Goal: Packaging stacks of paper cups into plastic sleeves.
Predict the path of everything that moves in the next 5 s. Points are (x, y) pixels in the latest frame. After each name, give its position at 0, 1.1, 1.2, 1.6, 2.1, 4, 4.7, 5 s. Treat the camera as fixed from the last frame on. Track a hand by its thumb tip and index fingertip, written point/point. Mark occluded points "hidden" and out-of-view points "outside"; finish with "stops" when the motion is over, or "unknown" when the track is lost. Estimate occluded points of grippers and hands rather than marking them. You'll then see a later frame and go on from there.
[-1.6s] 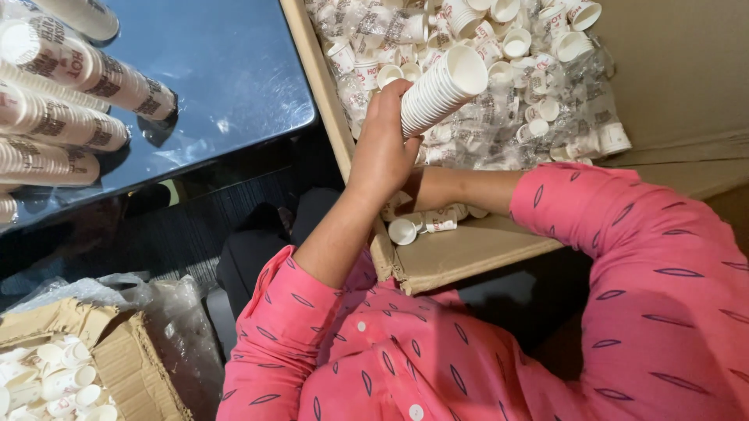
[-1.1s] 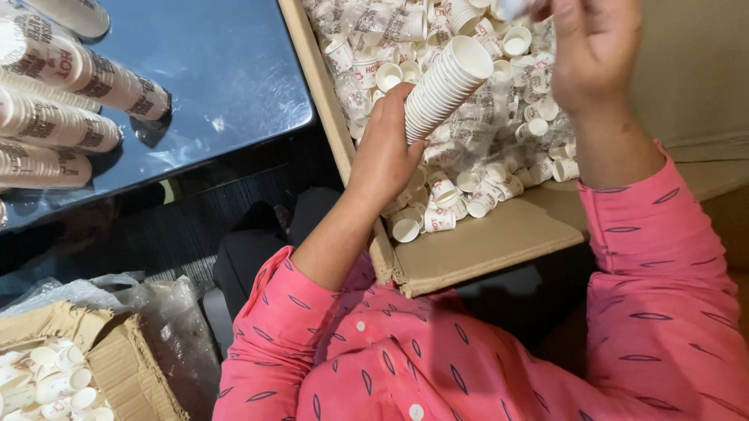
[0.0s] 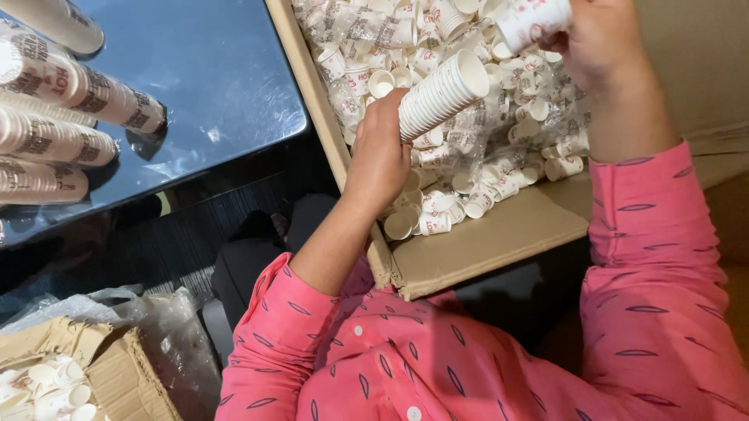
stack of white paper cups: (435, 98) (430, 94) (416, 96) (416, 86) (425, 84) outside (300, 29) (130, 250)
white paper cup with red print: (534, 21) (453, 55) (426, 61) (428, 56) (439, 39) hidden hidden hidden
clear printed plastic sleeve: hidden hidden hidden hidden hidden (463, 118) (247, 343) (234, 373)
left hand: (403, 140)/(405, 91) (414, 148)/(400, 93) (413, 144)/(396, 91) (409, 135)/(391, 82) (419, 143)/(395, 87) (427, 97)/(423, 78) (233, 336)/(185, 330) (192, 353)/(162, 350)
right hand: outside/(527, 1) (517, 62)/outside (499, 82)/(452, 21) (459, 149)/(428, 144) outside/(518, 14) outside (299, 37)/outside (105, 297)/(114, 117)

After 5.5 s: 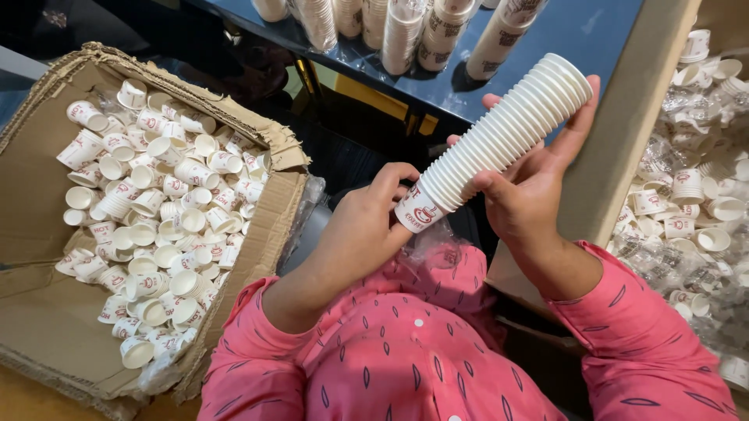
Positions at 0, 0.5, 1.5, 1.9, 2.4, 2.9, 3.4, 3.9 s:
stack of white paper cups: (497, 140) (514, 138) (449, 199) (490, 163) (471, 162) (468, 160) (469, 168) (452, 176)
clear printed plastic sleeve: (433, 246) (435, 245) (391, 205) (412, 208) (397, 199) (410, 212) (405, 210) (398, 209)
left hand: (418, 215)/(411, 174) (400, 190)/(392, 169) (389, 193)/(372, 164) (403, 231)/(395, 170) (414, 216)/(379, 157) (419, 230)/(398, 175) (410, 217)/(402, 177) (408, 217)/(391, 167)
right hand: (481, 172)/(601, 85) (488, 175)/(494, 111) (420, 227)/(428, 162) (443, 200)/(474, 138) (431, 198)/(458, 138) (440, 192)/(461, 135) (434, 202)/(460, 142) (424, 209)/(439, 148)

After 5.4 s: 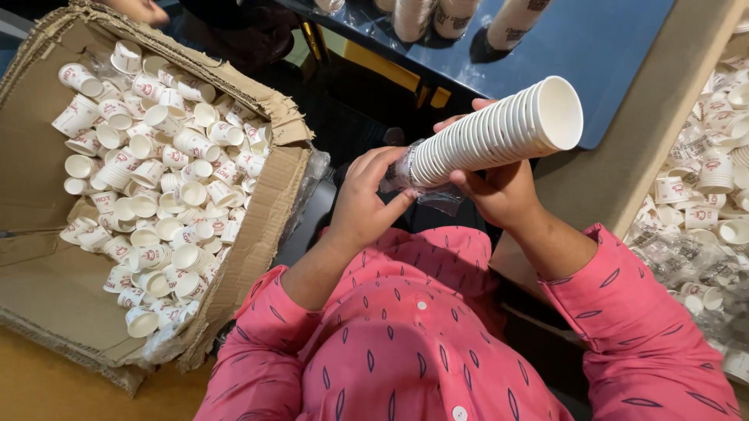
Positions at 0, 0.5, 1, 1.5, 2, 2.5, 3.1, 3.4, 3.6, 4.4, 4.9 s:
stack of white paper cups: (486, 140) (481, 150) (460, 169) (464, 181) (446, 169) (384, 157) (357, 170) (365, 181) (369, 193) (374, 188) (368, 175)
clear printed plastic sleeve: (419, 184) (420, 191) (420, 212) (428, 219) (426, 198) (392, 246) (392, 228) (387, 239) (395, 226) (405, 218) (388, 215)
left hand: (413, 194)/(406, 152) (419, 196)/(410, 154) (412, 196)/(421, 158) (429, 232)/(437, 173) (451, 207)/(423, 139) (376, 187)/(362, 109) (371, 197)/(285, 123) (374, 213)/(314, 129) (388, 231)/(322, 163) (384, 217)/(332, 162) (372, 199)/(322, 138)
right hand: (448, 176)/(480, 104) (444, 192)/(468, 124) (427, 205)/(427, 150) (493, 179)/(548, 102) (449, 185)/(465, 125) (414, 215)/(417, 185) (418, 200)/(420, 186) (417, 216)/(412, 196) (412, 221)/(412, 186) (423, 190)/(430, 179) (421, 199)/(406, 185)

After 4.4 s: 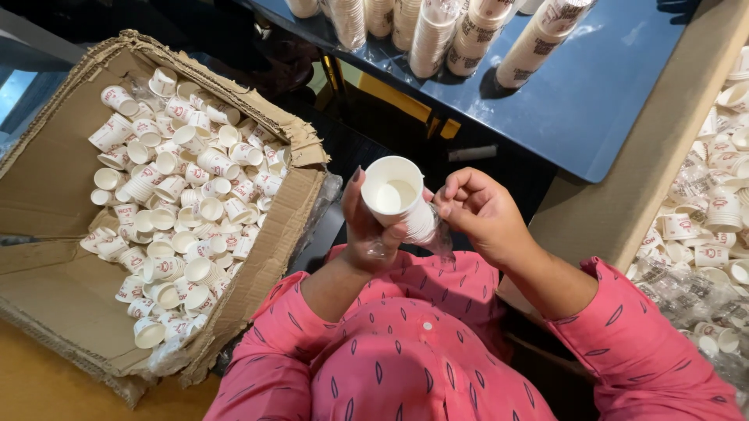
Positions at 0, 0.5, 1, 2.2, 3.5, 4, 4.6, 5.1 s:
stack of white paper cups: (400, 203) (395, 191) (410, 184) (418, 189) (422, 195) (416, 192) (434, 196) (435, 195)
clear printed plastic sleeve: (426, 234) (410, 231) (407, 250) (398, 257) (398, 261) (406, 257) (409, 257) (415, 251)
left hand: (407, 232)/(363, 177) (396, 214)/(354, 153) (404, 188)/(384, 117) (432, 214)/(399, 169) (433, 212)/(420, 153) (429, 207)/(409, 143) (410, 202)/(420, 141) (405, 181)/(410, 154)
right hand: (442, 209)/(450, 198) (441, 217)/(429, 203) (432, 234)/(433, 224) (438, 237)/(427, 227) (435, 240)/(442, 226) (441, 235)/(441, 225) (449, 215)/(445, 215) (453, 215)/(454, 217)

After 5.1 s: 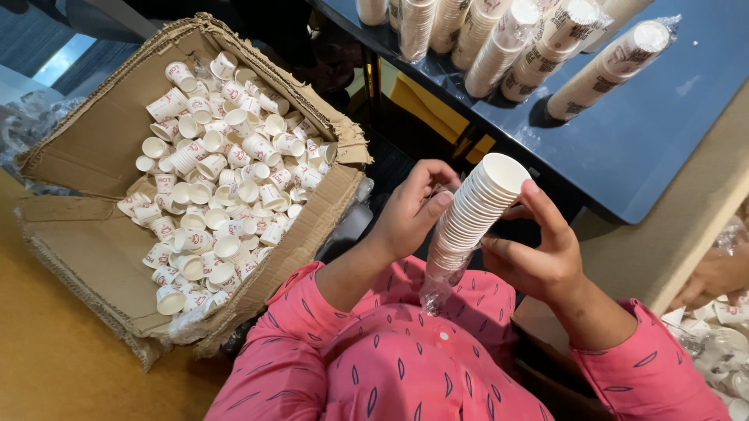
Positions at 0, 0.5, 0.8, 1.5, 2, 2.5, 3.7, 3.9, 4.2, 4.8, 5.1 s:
stack of white paper cups: (473, 213) (460, 228) (451, 234) (452, 233) (433, 223) (437, 234) (450, 225) (449, 224) (449, 234) (447, 239) (445, 253)
clear printed plastic sleeve: (445, 264) (446, 259) (450, 257) (459, 257) (433, 198) (454, 227) (443, 239) (442, 241) (443, 245) (441, 250) (439, 260)
left hand: (447, 195)/(454, 170) (443, 198)/(446, 206) (437, 191)/(444, 204) (438, 193)/(438, 206) (417, 175)/(424, 185) (408, 184)/(418, 194) (458, 219)/(465, 175) (454, 208)/(462, 168) (454, 209)/(468, 171) (450, 206)/(466, 182) (462, 215)/(482, 197)
right hand: (486, 235)/(488, 237) (474, 251)/(478, 252) (470, 260)/(470, 255) (474, 258)/(488, 260) (467, 258)/(468, 256) (444, 266)/(462, 207) (477, 226)/(484, 200) (481, 222)/(483, 200) (478, 227)/(480, 207) (478, 233)/(481, 226) (482, 254)/(486, 254)

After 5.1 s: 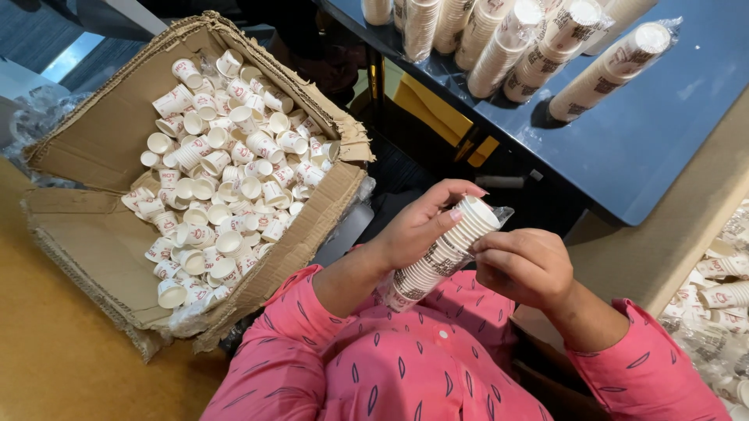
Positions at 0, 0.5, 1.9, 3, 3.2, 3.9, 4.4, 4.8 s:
stack of white paper cups: (442, 250) (439, 243) (463, 210) (458, 207) (458, 205) (486, 227) (471, 236) (481, 201)
clear printed plastic sleeve: (437, 257) (433, 250) (459, 222) (455, 213) (455, 214) (487, 242) (470, 242) (480, 208)
left hand: (459, 212)/(479, 194) (454, 210)/(469, 194) (465, 215)/(465, 190) (461, 218)/(461, 190) (464, 221)/(463, 191) (475, 217)/(484, 187) (474, 227)/(483, 205) (469, 220)/(473, 205)
right hand: (480, 252)/(484, 252) (476, 261)/(476, 251) (490, 217)/(497, 206) (471, 248)/(473, 237) (470, 241)/(469, 237) (484, 225)/(493, 215) (490, 215)/(497, 206) (482, 217)/(490, 210)

